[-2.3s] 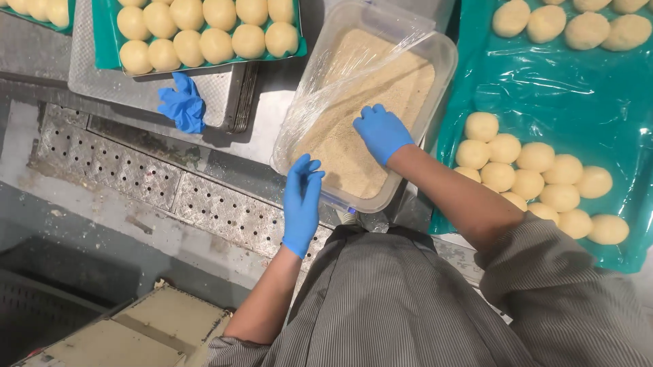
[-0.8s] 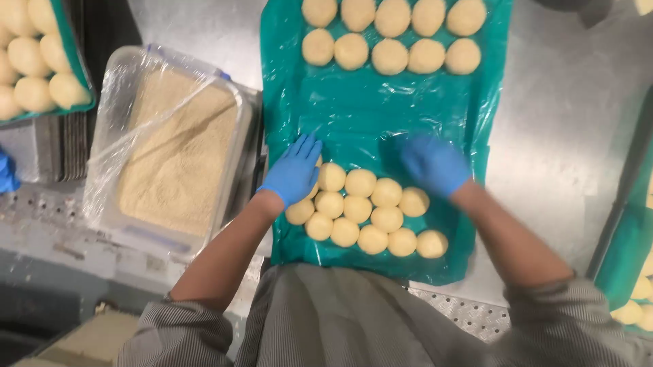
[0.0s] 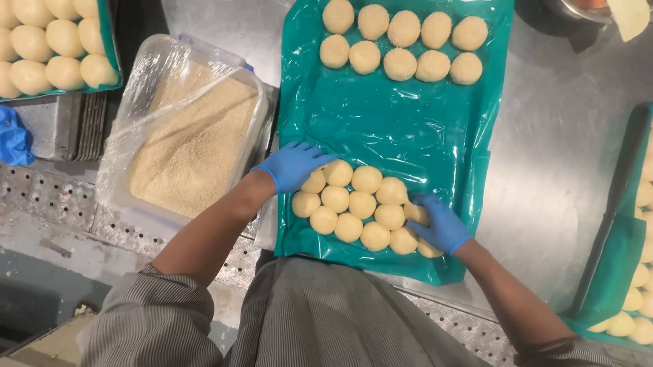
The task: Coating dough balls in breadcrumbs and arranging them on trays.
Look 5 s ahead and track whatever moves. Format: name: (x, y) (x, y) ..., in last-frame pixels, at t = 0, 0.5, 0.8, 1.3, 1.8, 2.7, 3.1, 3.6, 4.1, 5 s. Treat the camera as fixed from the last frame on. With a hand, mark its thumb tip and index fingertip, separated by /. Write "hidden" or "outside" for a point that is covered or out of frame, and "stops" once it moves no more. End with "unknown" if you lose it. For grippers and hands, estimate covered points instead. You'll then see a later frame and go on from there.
dough ball: (296, 159) (270, 172) (163, 180) (176, 160) (190, 139) (328, 64) (323, 67) stops
dough ball: (416, 212) (457, 195) (303, 146) (275, 120) (248, 96) (354, 69) (361, 76) stops
dough ball: (366, 179) (366, 179) (366, 179) (366, 179) (366, 179) (366, 179) (366, 179) (371, 177) (366, 161) (180, 184)
dough ball: (392, 191) (392, 191) (392, 191) (392, 191) (392, 191) (392, 191) (392, 191) (384, 186) (419, 189) (281, 155)
left hand: (312, 170)/(331, 154) (267, 191)/(274, 167) (119, 195)/(141, 163) (193, 161)/(190, 153) (163, 148)/(164, 116) (323, 76)/(323, 46) (361, 164)/(371, 141) (367, 193)/(377, 167) (368, 177)/(373, 162) (154, 190)/(181, 169)
right hand: (408, 225)/(414, 199) (439, 204)/(444, 182) (302, 150)/(295, 126) (200, 135)/(200, 128) (251, 106)/(247, 79) (347, 86)/(357, 48) (376, 167)/(377, 148) (371, 195)/(382, 174) (414, 185)/(413, 175) (288, 140)/(277, 132)

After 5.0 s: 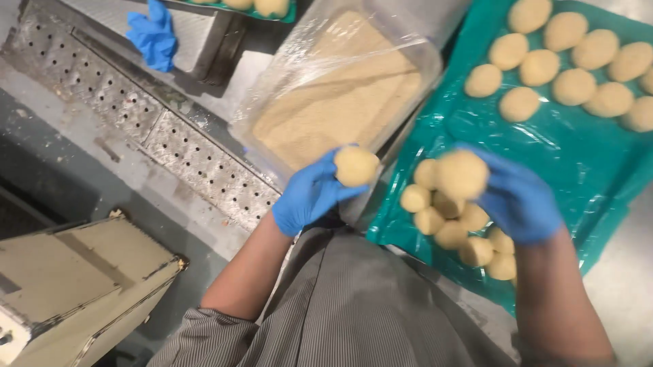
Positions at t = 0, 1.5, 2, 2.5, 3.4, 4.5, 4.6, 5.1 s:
dough ball: (356, 166) (505, 168) (625, 158) (623, 149) stops
dough ball: (461, 174) (549, 134) (586, 131) stops
dough ball: (502, 241) (502, 241) (502, 241) (502, 241) (580, 260) (381, 82) (400, 86) (531, 111)
dough ball: (471, 178) (471, 178) hidden hidden (474, 189) (311, 167) (309, 168) (333, 168)
left hand: (336, 164)/(359, 151) (488, 168)/(496, 148) (593, 154)/(575, 136) (479, 203)/(494, 190) (471, 200)/(482, 182) (288, 158)/(314, 148) (287, 161)/(311, 150) (314, 159)/(331, 147)
right hand: (488, 166)/(462, 150) (560, 130)/(569, 128) (601, 172)/(629, 141) (556, 213)/(569, 192) (568, 268)/(578, 247) (382, 99)/(378, 88) (379, 103)/(376, 91) (574, 116)/(558, 87)

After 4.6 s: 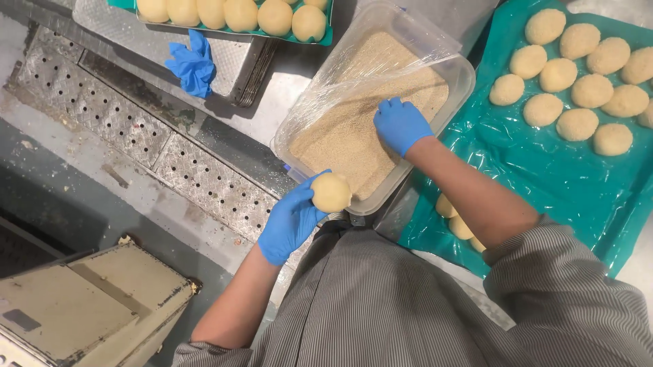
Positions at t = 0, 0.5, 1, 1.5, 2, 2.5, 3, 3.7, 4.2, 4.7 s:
dough ball: (405, 103) (539, 121) (624, 173) (607, 165) (634, 153) stops
dough ball: (331, 193) (370, 192) (473, 228) (516, 241) (546, 225) (398, 165) (375, 153) (514, 150) (596, 167) (596, 167)
dough ball: (471, 187) (471, 187) (471, 187) (471, 187) (471, 187) (471, 187) (471, 187) (471, 187) (464, 192) (457, 196)
left hand: (310, 189)/(330, 174) (339, 185)/(351, 170) (426, 214)/(430, 201) (460, 224)/(462, 209) (497, 203)/(503, 190) (343, 207)/(343, 185) (322, 184)/(328, 165) (453, 186)/(451, 165) (477, 186)/(483, 162) (451, 200)/(459, 193)
right hand: (387, 121)/(382, 109) (580, 123)/(561, 98) (648, 174)/(646, 159) (628, 162)/(626, 156) (540, 210)/(509, 194) (391, 166)/(391, 151) (382, 152)/(384, 142) (487, 161)/(510, 129) (499, 133)/(522, 112) (473, 222)/(480, 202)

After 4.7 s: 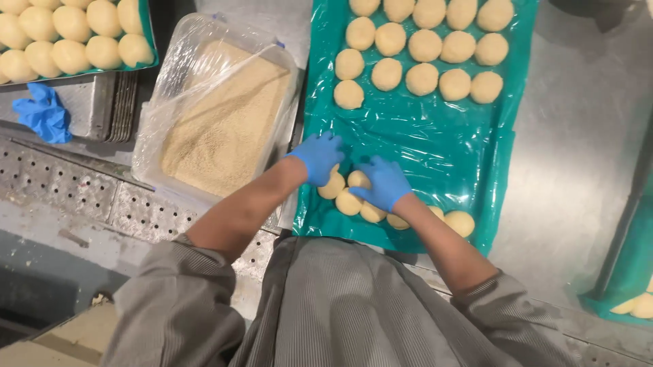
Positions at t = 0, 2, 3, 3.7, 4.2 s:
dough ball: (359, 181) (351, 152) (351, 120) (403, 111) (355, 84)
dough ball: (333, 167) hidden (245, 152) (352, 141) (413, 132)
right hand: (351, 189)/(355, 168) (368, 159)/(360, 126) (366, 122)/(358, 103) (411, 113)/(424, 100) (393, 155)/(440, 101)

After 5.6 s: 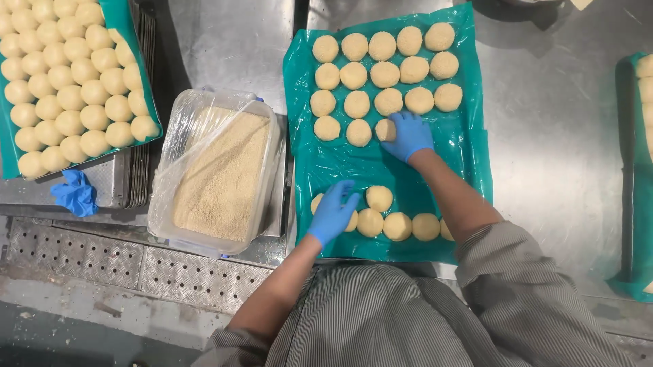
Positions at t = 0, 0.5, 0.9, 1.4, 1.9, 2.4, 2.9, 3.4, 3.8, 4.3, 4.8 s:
dough ball: (387, 129) (396, 118) stops
dough ball: (379, 198) (388, 187) (395, 179) (307, 159) (217, 163) (244, 147) (437, 119) (431, 116) stops
dough ball: (447, 228) (447, 228) (447, 228) (447, 228) (447, 228) (447, 228) (447, 228) (447, 228) (476, 229) (388, 177) (393, 157)
left hand: (356, 196)/(352, 182) (366, 208)/(360, 176) (363, 214)/(360, 188) (290, 168)/(295, 144) (148, 204)/(153, 185) (172, 205)/(178, 185) (334, 201)/(336, 181) (454, 221)/(452, 193) (453, 234)/(461, 208) (351, 223)/(354, 198) (242, 246)/(245, 223)
right hand: (383, 143)/(392, 112) (368, 201)/(369, 179) (389, 177)/(390, 166) (320, 161)/(315, 129) (218, 172)/(214, 161) (251, 148)/(251, 135) (446, 117)/(448, 109) (461, 195)/(457, 179) (468, 240)/(472, 218) (414, 165)/(393, 160) (234, 195)/(230, 190)

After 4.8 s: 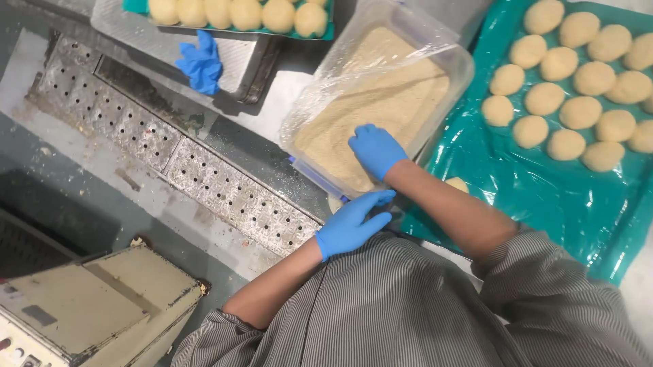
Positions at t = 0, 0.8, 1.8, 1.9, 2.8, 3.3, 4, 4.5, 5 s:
dough ball: (611, 211) (621, 182) (633, 171) stops
dough ball: (537, 251) (537, 251) hidden hidden (527, 258) (334, 121) (412, 134) (474, 132) (485, 143)
dough ball: (562, 269) (562, 269) (562, 269) (552, 284) (579, 273) (410, 112) (483, 107) (505, 151) (520, 160)
left hand: (387, 218)/(391, 193) (546, 194)/(551, 164) (534, 285)/(549, 264) (529, 288)/(540, 270) (522, 258)/(531, 239) (336, 131)/(338, 110) (395, 127)/(408, 116) (470, 127)/(475, 121) (491, 196)/(503, 177)
right hand: (360, 149)/(359, 142) (615, 195)/(616, 164) (555, 282)/(567, 256) (537, 290)/(555, 263) (594, 266)/(574, 253) (425, 114)/(415, 93) (513, 107)/(497, 90) (514, 150)/(517, 141) (495, 220)/(502, 201)

